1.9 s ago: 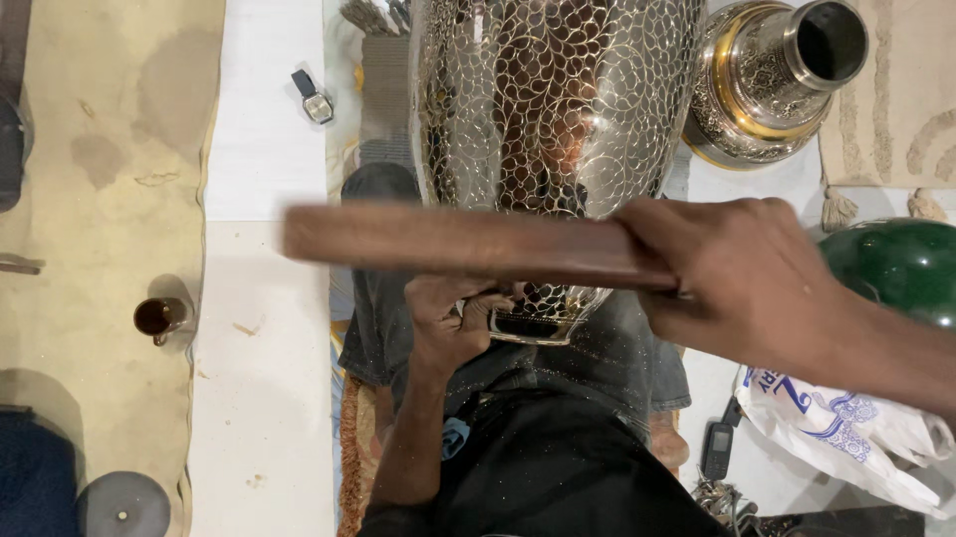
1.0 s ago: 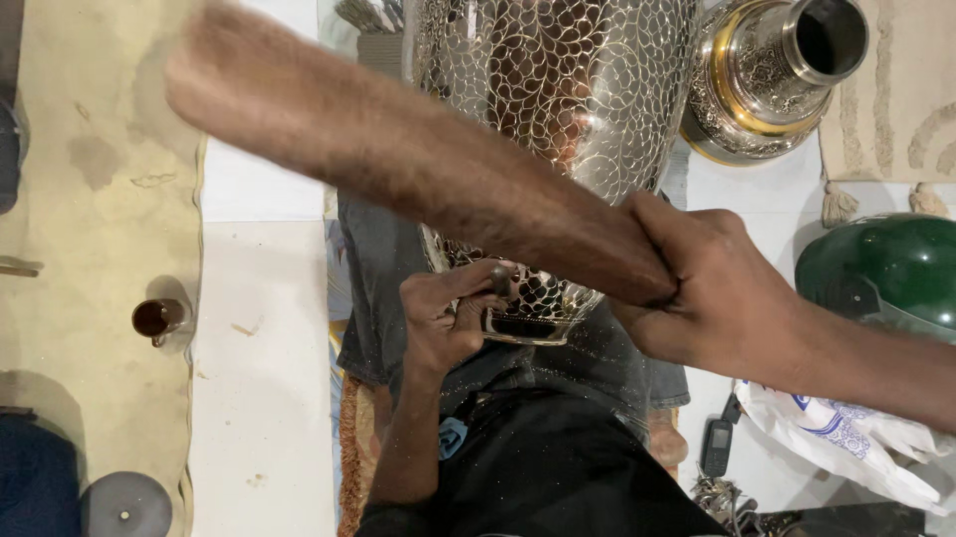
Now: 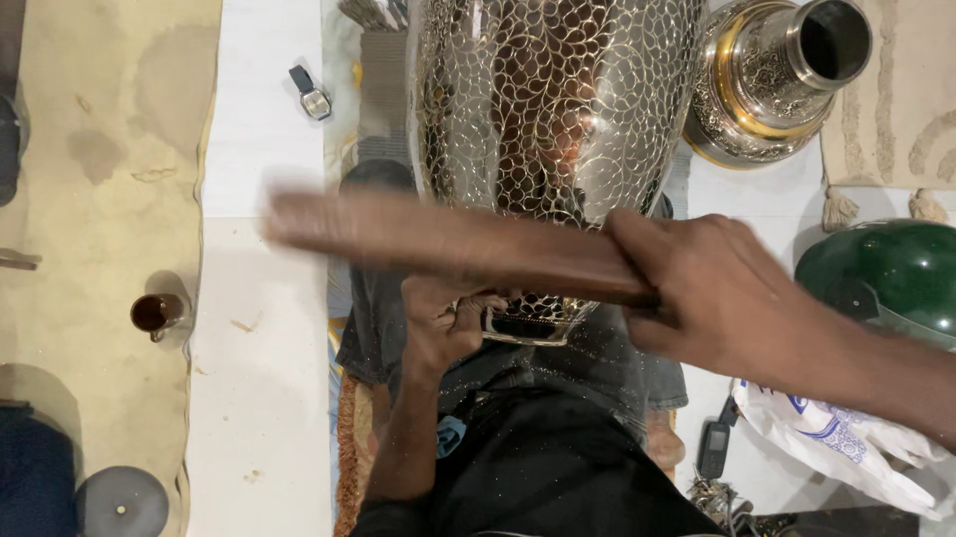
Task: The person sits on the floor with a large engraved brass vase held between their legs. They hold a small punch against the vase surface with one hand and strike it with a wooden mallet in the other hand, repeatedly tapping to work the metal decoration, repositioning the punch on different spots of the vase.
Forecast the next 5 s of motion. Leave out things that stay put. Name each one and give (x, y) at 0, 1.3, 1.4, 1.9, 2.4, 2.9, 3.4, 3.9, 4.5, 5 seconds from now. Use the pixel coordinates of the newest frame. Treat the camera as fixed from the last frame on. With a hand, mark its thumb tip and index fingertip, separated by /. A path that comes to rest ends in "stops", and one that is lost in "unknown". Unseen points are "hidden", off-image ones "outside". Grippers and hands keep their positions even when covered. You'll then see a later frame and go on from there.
wooden mallet: (463, 248) (541, 187) (530, 189) (476, 235) (488, 258) (482, 245) (486, 252) (477, 239) (469, 236) (456, 233)
small metal punch: (502, 297) (500, 274) (499, 275) (495, 280) hidden hidden hidden hidden hidden hidden
left hand: (481, 277)/(510, 260) (486, 263)/(506, 245) (486, 262)/(508, 246) (475, 261)/(508, 260) (482, 278)/(503, 257) (490, 253)/(510, 264) (488, 261)/(513, 256) (486, 258)/(503, 253) (484, 271)/(499, 257) (475, 266)/(501, 253)
right hand: (646, 304)/(640, 270) (607, 324)/(616, 288) (617, 316)/(624, 277) (647, 278)/(633, 260) (658, 303)/(651, 261) (648, 299)/(649, 267) (655, 275)/(651, 250) (646, 278)/(640, 252) (643, 280)/(637, 245) (635, 283)/(632, 243)

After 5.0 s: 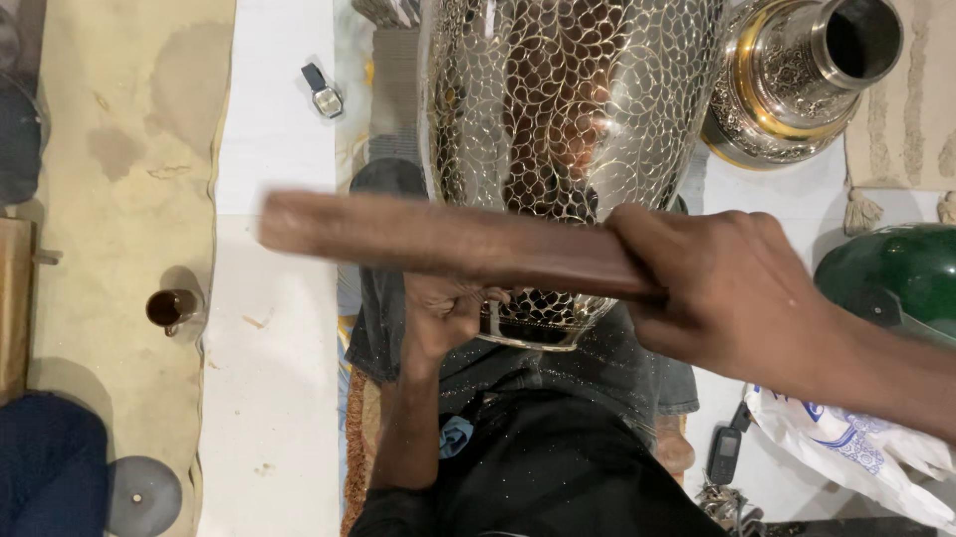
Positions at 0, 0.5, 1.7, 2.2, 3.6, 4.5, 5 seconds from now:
wooden mallet: (463, 245) (463, 215) (566, 186) (513, 226) (551, 163) (542, 181) (575, 130)
small metal punch: hidden (499, 274) (506, 259) (499, 265) (529, 236) (521, 237) (524, 223)
left hand: (483, 275)/(509, 264) (482, 264)/(503, 254) (489, 263)/(508, 243) (470, 261)/(495, 243) (477, 251)/(519, 226) (467, 241)/(520, 219) (470, 242)/(511, 216)
right hand: (647, 300)/(644, 259) (644, 287)/(649, 244) (623, 295)/(645, 268) (664, 289)/(670, 252) (649, 254)/(671, 223) (671, 263)/(669, 218) (666, 257)/(663, 214)

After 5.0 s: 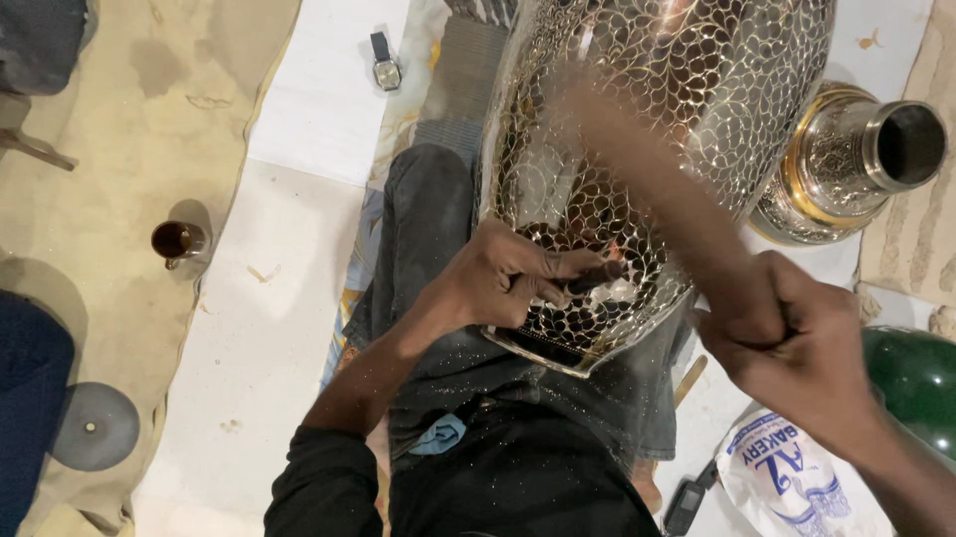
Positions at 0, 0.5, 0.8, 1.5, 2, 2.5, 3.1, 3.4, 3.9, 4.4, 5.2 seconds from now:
wooden mallet: (665, 201) (660, 165) (659, 143) (588, 215) (575, 215) (703, 165) (608, 205) (688, 133) (588, 196) (586, 187) (617, 167)
small metal punch: (595, 277) (585, 268) (579, 267) (571, 267) (568, 270) (586, 247) (586, 261) (580, 249) (579, 253) (582, 247) (592, 247)
left hand: (533, 281)/(585, 269) (534, 268)/(584, 251) (534, 270)/(578, 252) (524, 272)/(570, 256) (522, 265)/(571, 253) (564, 257)/(584, 231) (537, 256)/(591, 242) (545, 245)/(586, 228) (551, 245)/(588, 237) (547, 254)/(589, 234) (538, 256)/(595, 240)
right hand: (728, 346)/(733, 304) (695, 297)/(733, 280) (713, 296)/(745, 268) (702, 306)/(723, 279) (702, 312)/(712, 272) (642, 325)/(666, 303) (734, 314)/(740, 286) (678, 294)/(711, 281) (714, 273)/(717, 240) (709, 296)/(729, 262) (703, 305)/(723, 268)

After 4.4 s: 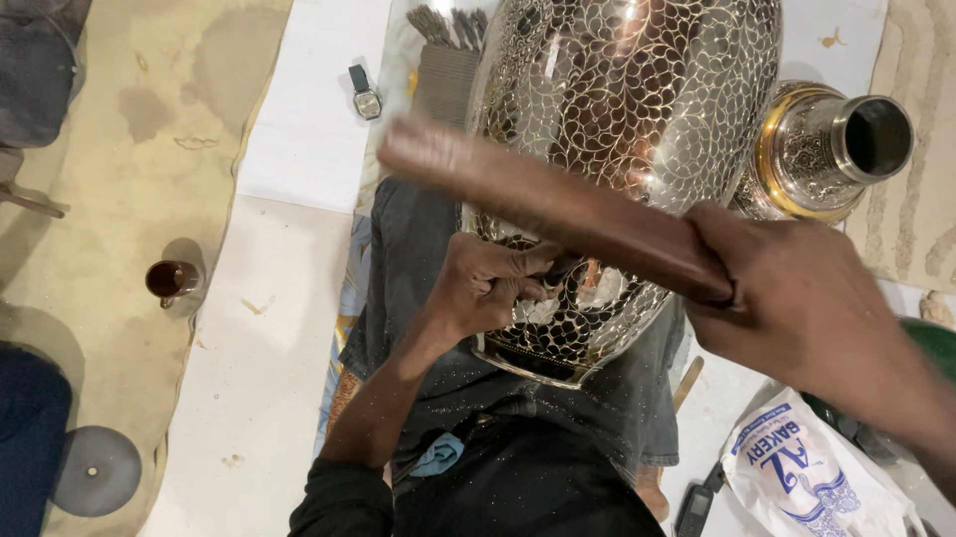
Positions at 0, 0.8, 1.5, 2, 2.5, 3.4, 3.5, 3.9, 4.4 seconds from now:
wooden mallet: (556, 209) (582, 190) (575, 231) (621, 227) (615, 208) (559, 224) (567, 177) (574, 183) (582, 147)
small metal punch: (557, 268) (566, 269) (564, 276) (542, 242) (572, 258) (562, 269) (567, 259) (569, 258) (566, 246)
left hand: (524, 277)/(561, 256) (515, 280)/(567, 262) (510, 280)/(574, 247) (529, 262)/(560, 243) (542, 263)/(579, 243) (537, 258)/(575, 240) (532, 257)/(574, 240) (530, 268)/(575, 239) (555, 253)/(567, 232)
right hand: (686, 310)/(702, 274) (678, 321)/(694, 283) (680, 316)/(694, 277) (668, 339)/(690, 307) (672, 326)/(695, 296) (707, 295)/(714, 267) (700, 289)/(706, 262) (700, 294)/(709, 259) (695, 277)/(692, 238)

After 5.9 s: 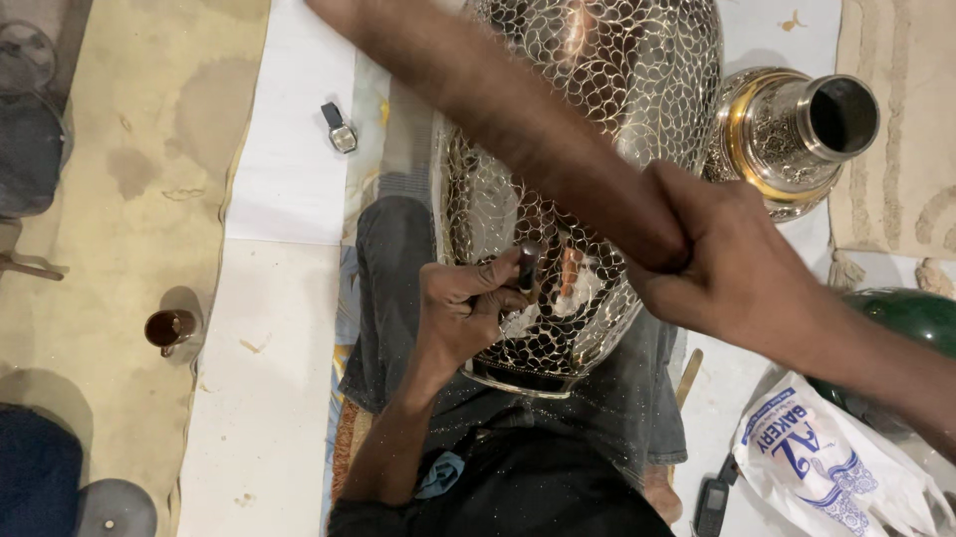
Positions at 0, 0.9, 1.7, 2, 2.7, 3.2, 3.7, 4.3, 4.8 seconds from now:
wooden mallet: (508, 116) (517, 133) (519, 211) (545, 215) (638, 245) (857, 170) (595, 167) (586, 237) (599, 257)
small metal punch: (526, 270) (530, 269) (532, 273) (534, 276) (575, 293) (574, 287) (572, 287) (571, 292) (571, 299)
left hand: (508, 275)/(526, 255) (504, 269)/(527, 256) (501, 278)/(529, 259) (497, 279)/(534, 260) (529, 295)/(582, 274) (534, 297)/(575, 266) (531, 299)/(569, 270) (523, 301)/(568, 282) (517, 308)/(560, 301)
right hand: (660, 284)/(652, 249) (643, 269)/(644, 237) (643, 298)/(647, 260) (690, 326)/(693, 284) (657, 361)/(672, 339) (714, 305)/(731, 287) (697, 302)/(717, 282) (693, 338)/(699, 303) (710, 351)/(715, 310)

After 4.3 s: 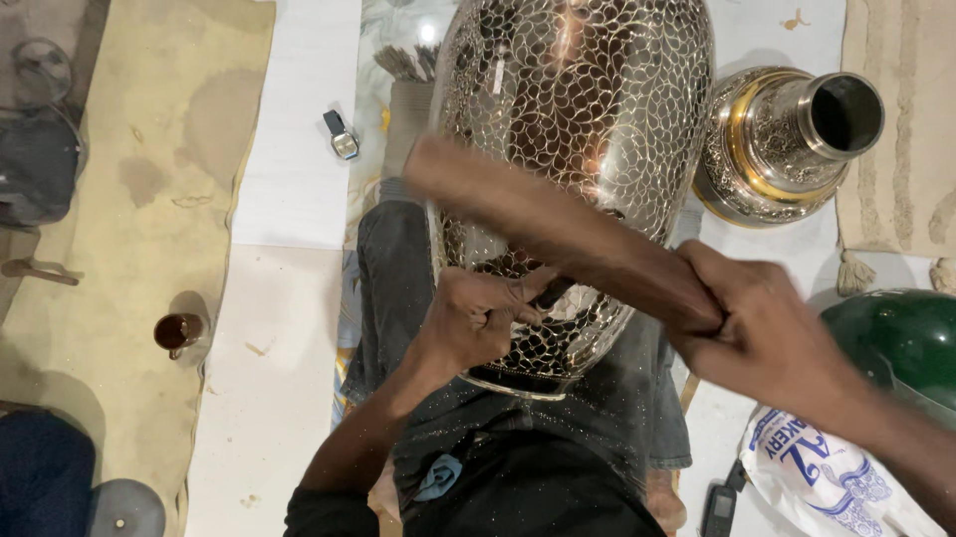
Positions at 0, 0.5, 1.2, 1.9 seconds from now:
wooden mallet: (565, 234) (578, 255) (625, 235) (722, 162)
left hand: (505, 300)/(549, 281) (499, 307)/(542, 301) (501, 311)/(551, 285) (500, 307)/(551, 288)
right hand: (673, 337)/(679, 301) (691, 350)/(696, 309) (693, 346)/(701, 310) (685, 334)/(698, 314)

